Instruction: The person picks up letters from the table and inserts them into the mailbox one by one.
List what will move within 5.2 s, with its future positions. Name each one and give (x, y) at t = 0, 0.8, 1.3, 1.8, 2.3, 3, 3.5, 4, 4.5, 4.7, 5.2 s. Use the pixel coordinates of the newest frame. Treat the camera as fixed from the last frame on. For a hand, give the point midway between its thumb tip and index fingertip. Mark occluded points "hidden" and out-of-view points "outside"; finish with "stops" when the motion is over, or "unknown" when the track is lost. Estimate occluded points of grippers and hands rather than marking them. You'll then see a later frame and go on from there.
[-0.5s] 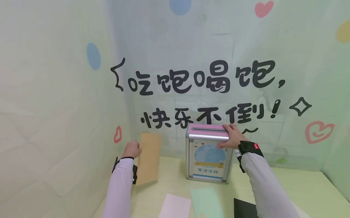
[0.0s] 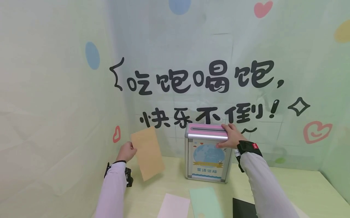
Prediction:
brown envelope: (148, 153) (145, 137) (148, 125) (150, 116) (154, 107) (162, 99) (168, 94) (178, 91) (188, 93) (193, 93) (198, 98)
left hand: (134, 147) (132, 136) (134, 124) (135, 116) (138, 109) (146, 101) (153, 98) (162, 95) (171, 94) (175, 94) (181, 97)

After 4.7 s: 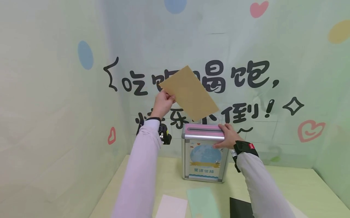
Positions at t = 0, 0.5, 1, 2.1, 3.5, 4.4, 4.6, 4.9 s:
brown envelope: (189, 94) (195, 98) (196, 102) (200, 111) (205, 123) (207, 124) (207, 125) hidden
left hand: (172, 94) (177, 97) (179, 101) (183, 107) (190, 116) (191, 124) (191, 124) (194, 120)

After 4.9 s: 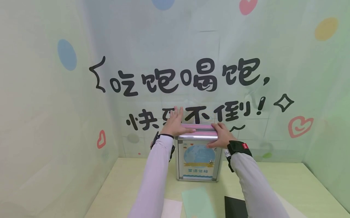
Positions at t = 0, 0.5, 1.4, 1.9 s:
left hand: (186, 118) (183, 122) (188, 133) (188, 133)

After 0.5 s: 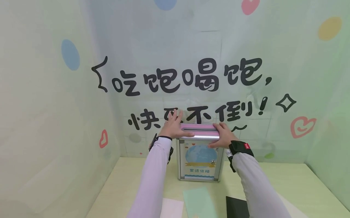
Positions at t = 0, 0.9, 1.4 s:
left hand: (185, 122) (190, 133) (190, 133)

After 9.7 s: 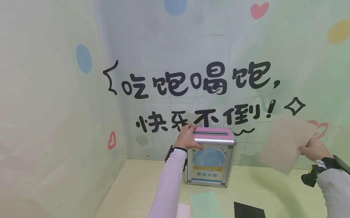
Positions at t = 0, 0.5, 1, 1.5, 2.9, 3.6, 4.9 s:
cream white envelope: hidden (282, 129) (273, 114) (264, 103) (223, 104) (217, 110) (212, 124)

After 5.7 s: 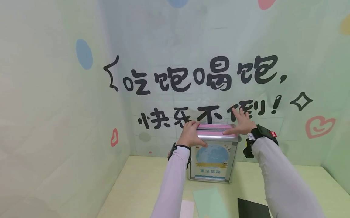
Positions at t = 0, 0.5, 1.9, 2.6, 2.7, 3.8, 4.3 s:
pink envelope: (187, 210) (187, 210) (187, 210) (187, 210) (187, 210) (187, 210) (180, 214)
left hand: (200, 132) (200, 132) (180, 134) (167, 158) (167, 163) (173, 191) (171, 191)
right hand: (223, 120) (219, 132) stops

